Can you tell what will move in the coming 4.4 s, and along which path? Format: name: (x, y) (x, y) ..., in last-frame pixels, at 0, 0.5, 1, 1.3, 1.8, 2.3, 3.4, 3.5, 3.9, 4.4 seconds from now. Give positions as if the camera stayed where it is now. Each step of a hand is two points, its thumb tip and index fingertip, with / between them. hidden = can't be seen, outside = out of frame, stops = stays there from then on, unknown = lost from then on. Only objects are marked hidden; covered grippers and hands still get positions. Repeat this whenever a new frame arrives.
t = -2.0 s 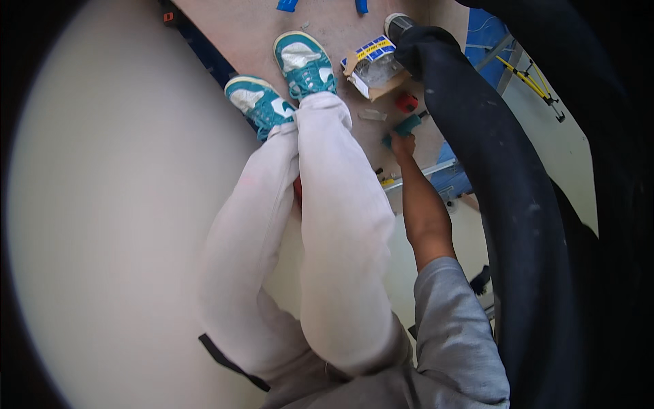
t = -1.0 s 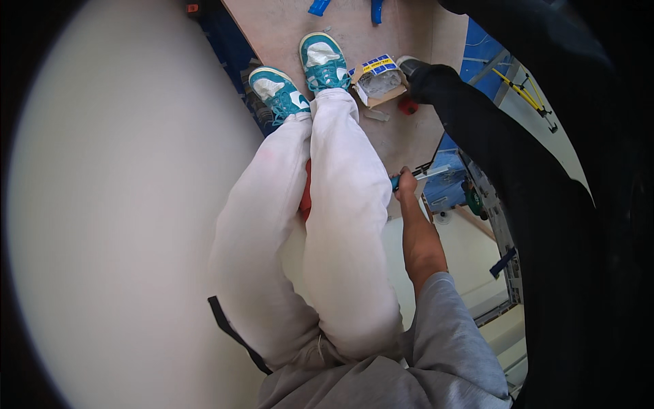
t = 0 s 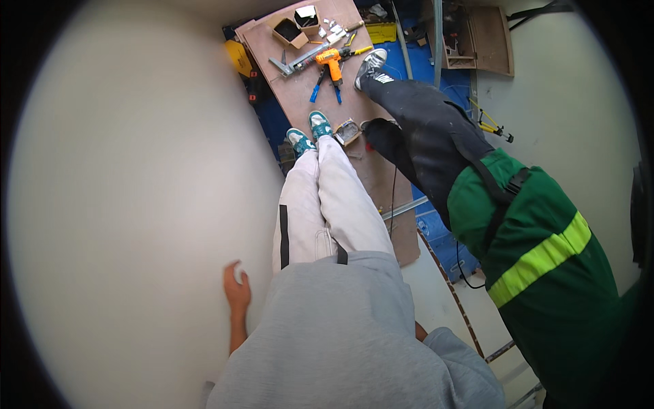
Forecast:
teal corded power drill: (353, 260) (321, 268) (282, 277) (251, 288) (188, 361) outside hidden hidden hidden hidden
left hand: (240, 274)/(234, 263) (291, 298)/(283, 293) (297, 289)/(284, 286) (273, 297)/(250, 293) (216, 361)/(186, 367) unknown
right hand: (380, 260)/(380, 259) (356, 100)/(355, 96) (413, 206)/(407, 202) (410, 199)/(402, 183) (250, 331)/(181, 314) outside unknown

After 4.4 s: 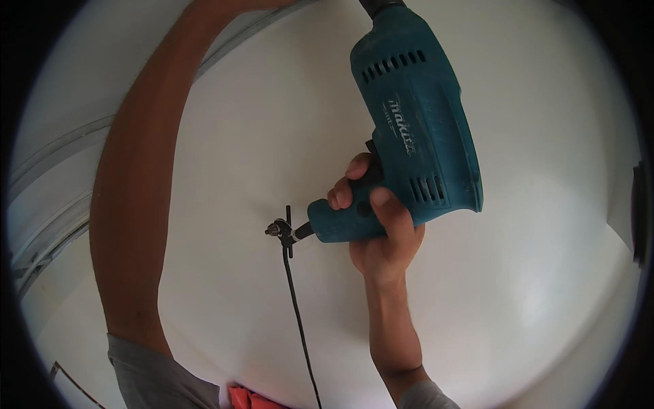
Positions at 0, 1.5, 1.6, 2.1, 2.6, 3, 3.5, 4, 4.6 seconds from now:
teal corded power drill: (412, 121) (392, 144) (386, 148) (381, 147) (390, 149) (387, 143) (404, 116) (415, 123) (410, 124)
left hand: outside (337, 25)/(290, 6) (333, 27)/(285, 8) (332, 30)/(284, 6) (338, 27)/(290, 10) (316, 10)/outside outside outside outside
right hand: (375, 198)/(372, 142) (369, 196)/(356, 162) (364, 199)/(351, 165) (361, 198)/(346, 161) (370, 193)/(354, 146) (373, 200)/(356, 154) (380, 191)/(361, 142) (384, 199)/(364, 144) (380, 202)/(360, 147)

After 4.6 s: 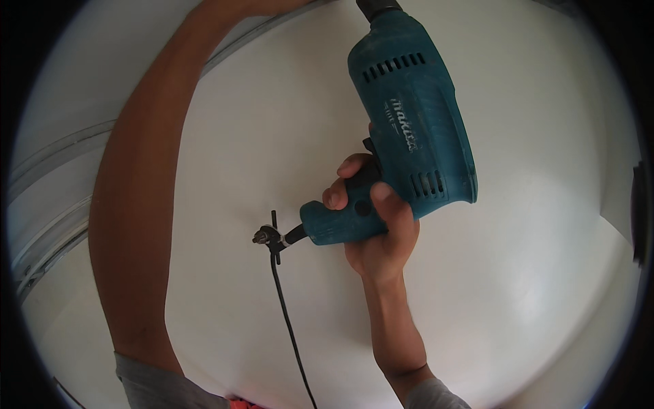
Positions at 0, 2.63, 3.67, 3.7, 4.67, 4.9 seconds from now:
teal corded power drill: (410, 121) (442, 385) outside outside hidden hidden
left hand: outside (353, 345)/(356, 327) (315, 313)/(295, 298) (316, 313)/(296, 298) (326, 325)/(321, 316) (324, 324)/(319, 314)
right hand: (379, 191)/(364, 140) outside unknown

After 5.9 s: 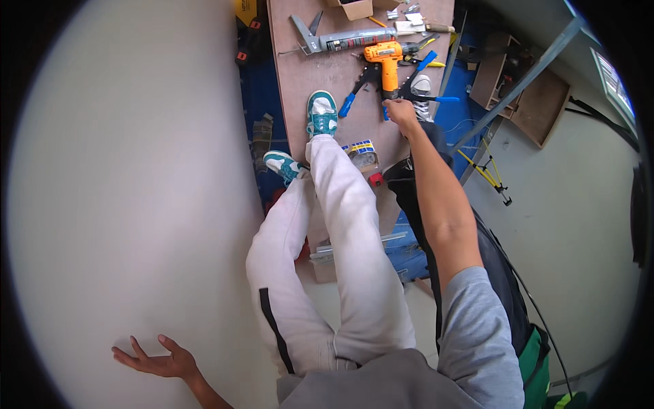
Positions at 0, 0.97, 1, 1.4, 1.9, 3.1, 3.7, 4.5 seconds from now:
black hand riveter with blue grips: (367, 86) (341, 135) (336, 151) hidden hidden hidden hidden hidden
left hand: (155, 334)/(128, 338) (170, 274)/(143, 265) (176, 277)/(147, 268) outside unknown
right hand: (379, 102)/(383, 106) (354, 158)/(359, 159) (356, 179)/(360, 181) unknown

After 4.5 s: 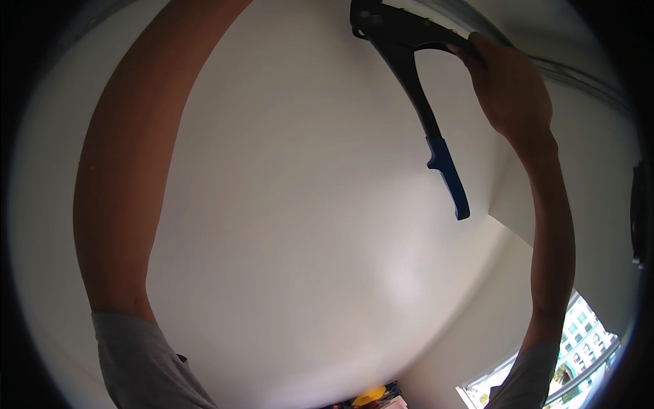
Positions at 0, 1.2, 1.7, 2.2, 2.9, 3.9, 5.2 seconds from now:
black hand riveter with blue grips: (402, 39) (444, 73) (430, 73) (419, 74) (419, 77) (418, 81) (415, 83)
left hand: outside (451, 93)/(470, 85) (400, 64)/(436, 48) (413, 56)/(436, 49) (392, 47)/(437, 63) (406, 48)/(440, 58) (375, 62)/(422, 58)
right hand: (460, 48)/(477, 59) (481, 78)/(492, 85) (488, 158)/(516, 66) (505, 156)/(513, 72) (494, 139)/(501, 99) (466, 121)/(508, 94) (501, 149)/(512, 79)

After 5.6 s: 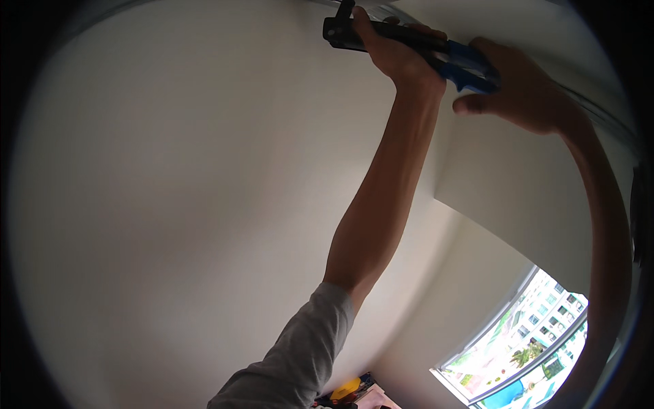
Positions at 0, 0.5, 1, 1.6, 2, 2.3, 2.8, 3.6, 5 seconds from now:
black hand riveter with blue grips: (386, 42) (387, 44) (393, 38) (384, 42) (386, 41) (392, 37) (391, 48) (385, 41) (375, 57)
left hand: (365, 22)/(401, 3) (364, 25)/(407, 12) (367, 12)/(406, 14) (347, 23)/(389, 21) (354, 25)/(407, 13) (376, 11)/(408, 1) (357, 21)/(394, 29) (363, 25)/(406, 22) (363, 60)/(406, 56)
right hand: (468, 77)/(476, 58) (455, 43)/(483, 44) (454, 50)/(482, 35) (456, 65)/(475, 56) (465, 38)/(489, 36) (467, 46)/(493, 52) (462, 82)/(480, 54) (457, 39)/(482, 37) (449, 56)/(480, 51)

